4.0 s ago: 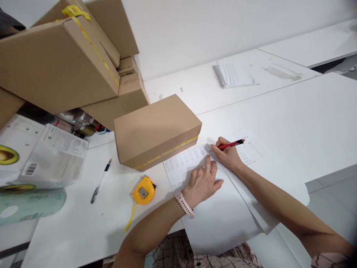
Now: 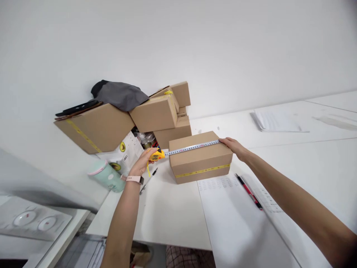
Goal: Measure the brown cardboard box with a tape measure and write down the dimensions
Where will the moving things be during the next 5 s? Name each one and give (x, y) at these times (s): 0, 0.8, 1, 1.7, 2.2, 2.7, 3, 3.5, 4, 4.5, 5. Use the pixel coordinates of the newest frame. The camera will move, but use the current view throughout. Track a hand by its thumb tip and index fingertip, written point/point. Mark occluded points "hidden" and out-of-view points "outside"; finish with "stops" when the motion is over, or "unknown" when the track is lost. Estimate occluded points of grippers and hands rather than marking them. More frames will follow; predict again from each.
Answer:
yellow tape measure: (157, 156) (159, 156) (169, 174) (217, 189) (222, 191) (206, 197) (171, 189) (165, 168) (220, 218) (231, 238) (232, 241)
left hand: (158, 149)/(158, 151) (162, 153)/(162, 149) (175, 173)/(177, 166) (209, 173)/(218, 179) (219, 174)/(222, 180) (204, 186)/(202, 182) (175, 185)/(170, 179) (164, 163)/(162, 159) (224, 215)/(220, 202) (240, 241)/(233, 224) (242, 246)/(231, 226)
right hand: (218, 139)/(221, 144) (217, 141)/(220, 145) (218, 133)/(219, 137) (191, 135)/(194, 137) (191, 136)/(193, 138) (198, 124)/(198, 129) (225, 138)/(220, 140) (221, 131)/(224, 136) (217, 133)/(210, 129) (218, 140)/(202, 135) (217, 140)/(202, 137)

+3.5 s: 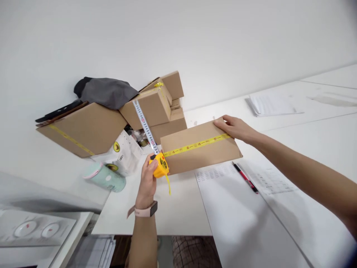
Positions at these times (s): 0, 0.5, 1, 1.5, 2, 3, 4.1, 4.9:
brown cardboard box with yellow tape: (200, 147) (196, 148) (197, 150) (198, 152) (198, 162) (191, 150) stops
yellow tape measure: (160, 165) (216, 208) (227, 226) (228, 228) (215, 231) (221, 231) (184, 196) (179, 196)
red and black pen: (245, 178) (245, 178) (245, 178) (245, 178) (245, 178) (245, 178) (252, 171) (226, 176)
left hand: (156, 160)/(156, 156) (219, 206)/(216, 193) (236, 229)/(229, 212) (238, 233)/(228, 214) (232, 255)/(211, 212) (238, 261)/(216, 206) (190, 198)/(184, 182) (238, 227)/(223, 198)
right hand: (214, 121)/(217, 126) (210, 124)/(203, 120) (211, 130)/(195, 127) (210, 130)/(195, 129) (205, 147)/(204, 134) (233, 161)/(230, 153) (254, 178)/(249, 171) (210, 175)/(214, 178)

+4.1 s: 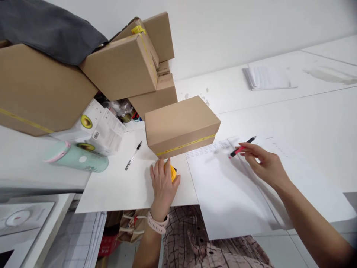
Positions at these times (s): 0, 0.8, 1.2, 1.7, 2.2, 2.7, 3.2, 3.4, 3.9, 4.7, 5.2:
red and black pen: (243, 147) (217, 153) (217, 156) (216, 158) (216, 157) (216, 157) (216, 157) (217, 157) (217, 156) (222, 155) (238, 164)
left hand: (179, 175)/(173, 160) (223, 196)/(211, 173) (212, 186)/(205, 171) (211, 184)/(204, 170) (210, 184)/(204, 170) (210, 184)/(204, 170) (210, 185)/(204, 171) (210, 185)/(204, 171) (210, 185)/(204, 171) (210, 185)/(205, 171) (176, 178)/(167, 167)
right hand: (245, 154)/(239, 147) (200, 153)/(204, 155) (200, 157)/(207, 161) (201, 158)/(207, 162) (200, 158)/(207, 162) (201, 157)/(208, 162) (201, 158)/(208, 161) (202, 158)/(208, 161) (203, 157)/(208, 161) (206, 154)/(211, 159) (243, 159)/(230, 155)

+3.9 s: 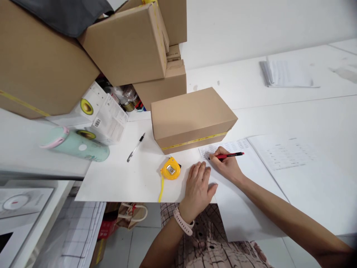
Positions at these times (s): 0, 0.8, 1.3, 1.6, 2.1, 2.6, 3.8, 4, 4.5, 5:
yellow tape measure: (172, 169) (172, 169) (174, 169) (185, 178) (170, 178) (133, 123) (201, 179) (208, 157) (214, 160) (153, 165)
red and black pen: (226, 156) (233, 155) (248, 165) stops
left hand: (216, 184)/(211, 169) (216, 184)/(211, 169) (181, 174)/(172, 162) (190, 185)/(183, 166) (171, 185)/(164, 158) (130, 116)/(130, 116) (210, 192)/(204, 168) (216, 162)/(218, 154) (226, 160)/(222, 154) (156, 164)/(151, 152)
right hand: (210, 155)/(216, 159) (215, 152)/(220, 157) (254, 160)/(240, 155) (231, 170)/(221, 164) (245, 153)/(242, 152) (227, 94)/(227, 99) (195, 84)/(196, 91) (180, 90)/(183, 96) (179, 92)/(183, 98) (237, 104)/(225, 100)

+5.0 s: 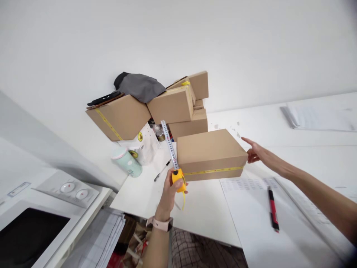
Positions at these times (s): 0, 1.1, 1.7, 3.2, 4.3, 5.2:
brown cardboard box with yellow tape: (211, 155) (230, 150) (228, 151) (223, 151) stops
yellow tape measure: (178, 181) (252, 217) (258, 220) (259, 238) (205, 191) (200, 194)
red and black pen: (273, 208) (273, 208) (273, 208) (273, 208) (280, 210) (258, 193)
left hand: (182, 179)/(178, 170) (280, 237)/(254, 203) (282, 242)/(259, 209) outside/(250, 211) (214, 197)/(210, 184) (244, 218)/(241, 203)
right hand: (250, 142)/(242, 138) (250, 125)/(239, 120) (246, 129)/(229, 125) (283, 158)/(276, 159) (256, 195)/(260, 199) (235, 184)/(244, 192)

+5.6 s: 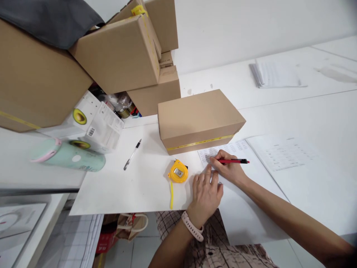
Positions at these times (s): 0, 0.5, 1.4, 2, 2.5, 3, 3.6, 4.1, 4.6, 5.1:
yellow tape measure: (178, 172) (178, 172) (178, 172) (178, 172) (178, 172) (178, 172) (180, 170) (205, 185) (127, 126) (130, 126)
red and black pen: (230, 161) (230, 161) (231, 160) (232, 160) (232, 159) (232, 166) (239, 178) (269, 201) stops
left hand: (220, 184)/(216, 172) (219, 184)/(216, 171) (220, 184)/(216, 172) (220, 184)/(216, 172) (220, 184)/(216, 172) (219, 183)/(217, 172) (186, 176)/(171, 161) (213, 194)/(200, 159) (122, 116)/(127, 117) (127, 117)/(131, 118)
right hand: (210, 158)/(218, 163) (211, 157)/(218, 163) (212, 157)/(220, 162) (212, 157)/(220, 162) (213, 156)/(220, 162) (217, 157)/(218, 159) (238, 165)/(225, 158) (228, 176)/(220, 180) (251, 82)/(260, 89) (221, 103)/(225, 108)

